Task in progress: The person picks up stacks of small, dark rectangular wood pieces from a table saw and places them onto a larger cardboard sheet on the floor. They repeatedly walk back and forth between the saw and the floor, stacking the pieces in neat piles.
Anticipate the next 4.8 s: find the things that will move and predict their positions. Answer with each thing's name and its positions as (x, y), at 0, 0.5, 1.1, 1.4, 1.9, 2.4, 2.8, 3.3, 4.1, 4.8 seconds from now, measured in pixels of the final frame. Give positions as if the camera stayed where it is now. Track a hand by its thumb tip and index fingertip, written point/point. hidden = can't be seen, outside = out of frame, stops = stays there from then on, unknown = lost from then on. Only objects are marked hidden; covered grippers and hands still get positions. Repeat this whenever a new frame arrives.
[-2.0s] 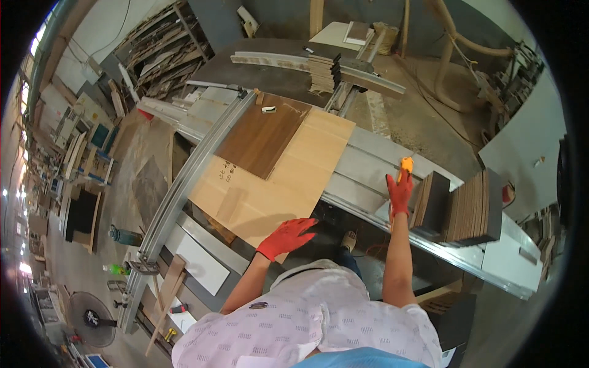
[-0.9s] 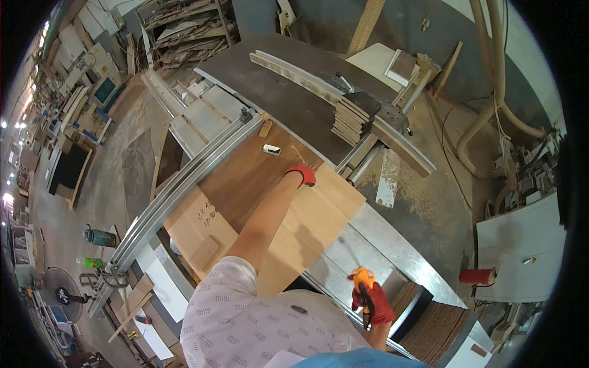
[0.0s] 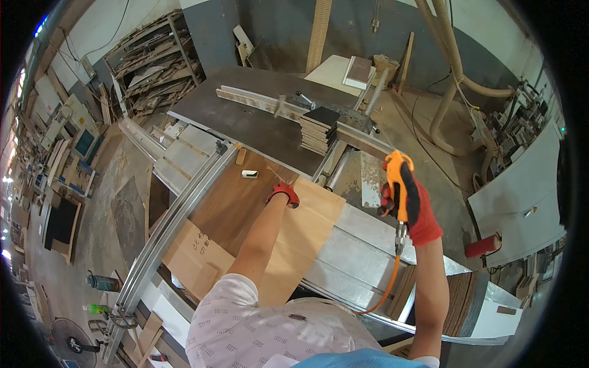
orange air blow gun: (400, 182) (393, 223) (386, 252) (354, 252) (362, 287) (359, 271) (360, 274) (359, 274) (352, 258) (362, 254)
small dark wood piece: (280, 106) (280, 106) (280, 106) (280, 106) (253, 103) (251, 100) (260, 97) (260, 99) (288, 74) (347, 67)
left hand: (291, 204)/(290, 186) (298, 210)/(293, 194) (303, 158)/(295, 155) (281, 126)/(269, 124) (255, 119)/(240, 120) (253, 118)/(236, 117) (264, 120)/(246, 119) (249, 119)/(236, 121) (278, 119)/(295, 110) (282, 108)/(312, 105)
right hand: (413, 167)/(391, 171) (470, 322)/(459, 319) (374, 257)/(384, 244) (345, 258)/(359, 243) (359, 282)/(366, 280) (348, 272)/(363, 260) (349, 272)/(363, 261) (348, 270)/(363, 259) (345, 261)/(359, 247) (356, 262)/(370, 250)

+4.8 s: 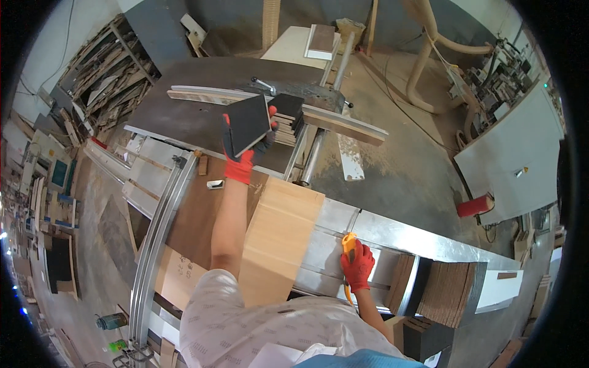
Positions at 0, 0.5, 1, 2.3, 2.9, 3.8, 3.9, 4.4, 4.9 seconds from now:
small dark wood piece: (248, 124) (275, 109) (285, 102) hidden hidden hidden hidden hidden hidden
stack of small dark wood pieces: (287, 118) (287, 118) (287, 118) (301, 131) (303, 225) (282, 233) (282, 232) (275, 230) (275, 231)
left hand: (226, 113)/(261, 101) (273, 125)/(284, 95) (287, 111)/(295, 89) (271, 135)/(274, 126) (275, 232)/(280, 218) (268, 200)/(280, 209) (253, 203)/(271, 208) (249, 247)/(252, 233) (271, 250)/(279, 244)
right hand: (344, 256)/(357, 241) (345, 257)/(356, 243) (349, 240)/(358, 226) (322, 123)/(309, 123) (321, 233)/(321, 218) (316, 207)/(298, 206) (320, 209)/(307, 204) (307, 209)/(293, 217) (304, 215)/(297, 206)

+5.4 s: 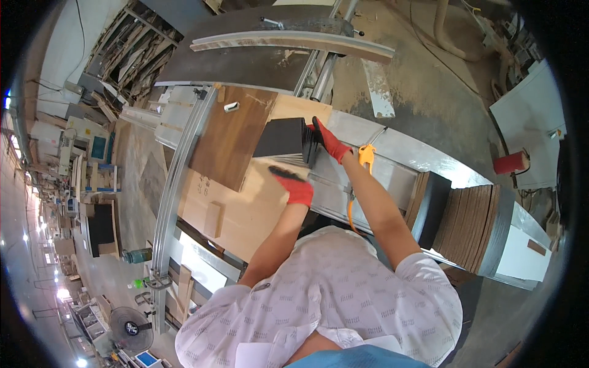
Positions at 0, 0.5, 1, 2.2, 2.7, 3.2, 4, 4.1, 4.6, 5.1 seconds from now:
stack of small dark wood pieces: (286, 142) (291, 140) (295, 143) (291, 145) (294, 145) (302, 143) (308, 139) (304, 138) (308, 133) (303, 131)
left hand: (285, 164)/(288, 153) (257, 143)/(263, 137) (273, 164)/(281, 161) (278, 145)/(273, 144) (266, 153)/(267, 143) (270, 156)/(275, 147) (264, 156)/(271, 144) (259, 145)/(270, 132) (263, 133)/(281, 127) (261, 214)/(260, 210)
right hand: (324, 119)/(313, 122) (307, 123)/(297, 120) (325, 111)/(308, 117) (315, 128)/(305, 128) (330, 130)/(316, 131) (336, 128)/(324, 128) (337, 123)/(325, 116) (327, 117)/(315, 109) (319, 114)/(311, 110) (350, 167)/(350, 154)

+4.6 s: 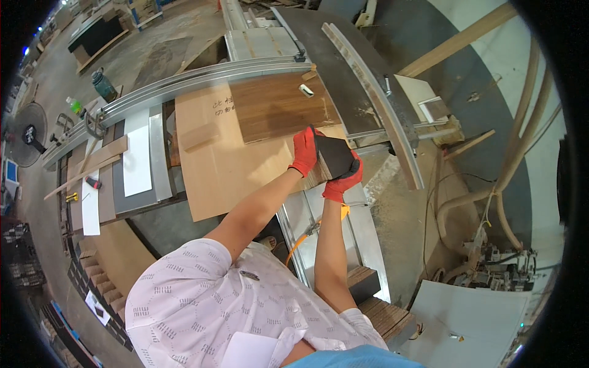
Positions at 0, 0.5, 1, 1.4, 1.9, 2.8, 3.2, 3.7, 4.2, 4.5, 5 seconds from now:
stack of small dark wood pieces: (329, 160) (326, 155) (326, 155) (326, 155) (322, 161) (284, 167) (287, 167) (285, 174) stops
left hand: (311, 127)/(321, 137) (231, 174)/(233, 169) (230, 179)/(232, 177) (244, 166)/(251, 161) (287, 164)/(295, 172) (259, 152)/(269, 155) (264, 160)/(282, 161) (280, 154)/(295, 165) (272, 154)/(280, 161) (268, 158)/(281, 167) (258, 168)/(266, 170)
right hand: (356, 160)/(352, 151) (323, 209)/(332, 202) (299, 156)/(300, 153) (337, 140)/(328, 139) (339, 180)/(329, 178) (309, 197)/(297, 195) (312, 165)/(303, 160) (227, 161)/(218, 162) (207, 170)/(198, 176) (213, 176)/(203, 183) (233, 171)/(224, 178)

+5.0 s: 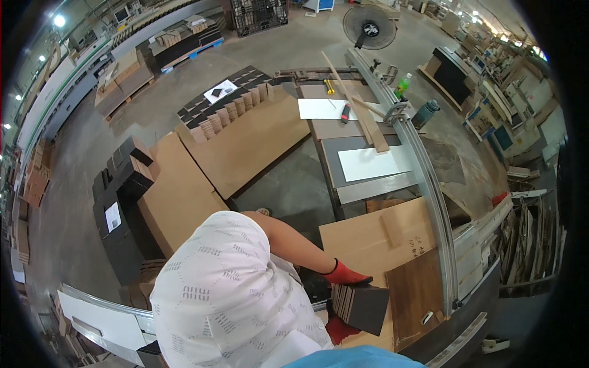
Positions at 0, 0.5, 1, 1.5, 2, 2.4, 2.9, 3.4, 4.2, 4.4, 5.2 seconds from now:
stack of small dark wood pieces: (360, 307) (328, 241) (265, 142) (241, 89) (242, 63) (257, 89) (267, 102) (271, 101) (269, 100) (267, 99) (267, 95)
left hand: (363, 285)/(357, 290) (323, 238)/(331, 232) (261, 146)/(271, 155) (233, 111)/(234, 99) (235, 80)/(237, 75) (251, 101)/(255, 102) (264, 108)/(266, 112) (267, 103)/(268, 108) (269, 110)/(263, 109) (268, 111)/(263, 110) (262, 121)/(261, 121)
right hand: (360, 261)/(353, 251) (342, 241)/(336, 232) (290, 157)/(282, 152) (261, 98)/(251, 96) (257, 70)/(245, 73) (274, 97)/(266, 97) (281, 111)/(274, 112) (285, 115)/(279, 114) (280, 112)/(274, 110) (278, 108)/(273, 108) (271, 125)/(267, 125)

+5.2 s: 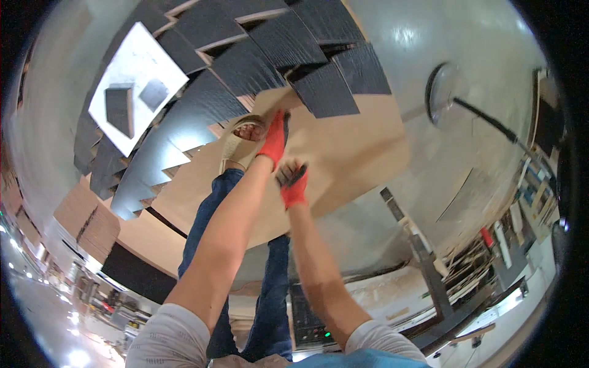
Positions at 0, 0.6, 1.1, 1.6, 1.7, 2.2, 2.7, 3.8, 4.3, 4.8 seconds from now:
long dark rectangular board: hidden hidden hidden (261, 362) (261, 362) (261, 362) (261, 362) (259, 362) outside (306, 352)
left hand: (281, 126)/(276, 116) (211, 290)/(211, 290) (239, 310)/(240, 305) (234, 307)/(236, 301) (234, 307)/(236, 301) (222, 325)/(222, 316) (275, 349)/(274, 344) outside outside (345, 366)/(352, 366)
right hand: (303, 161)/(292, 167) (310, 228)/(298, 220) (276, 355)/(267, 338) (247, 361)/(243, 351) (257, 359)/(254, 350) (280, 351)/(281, 342) (231, 342)/(225, 332) outside/(250, 367) outside outside/(304, 366)

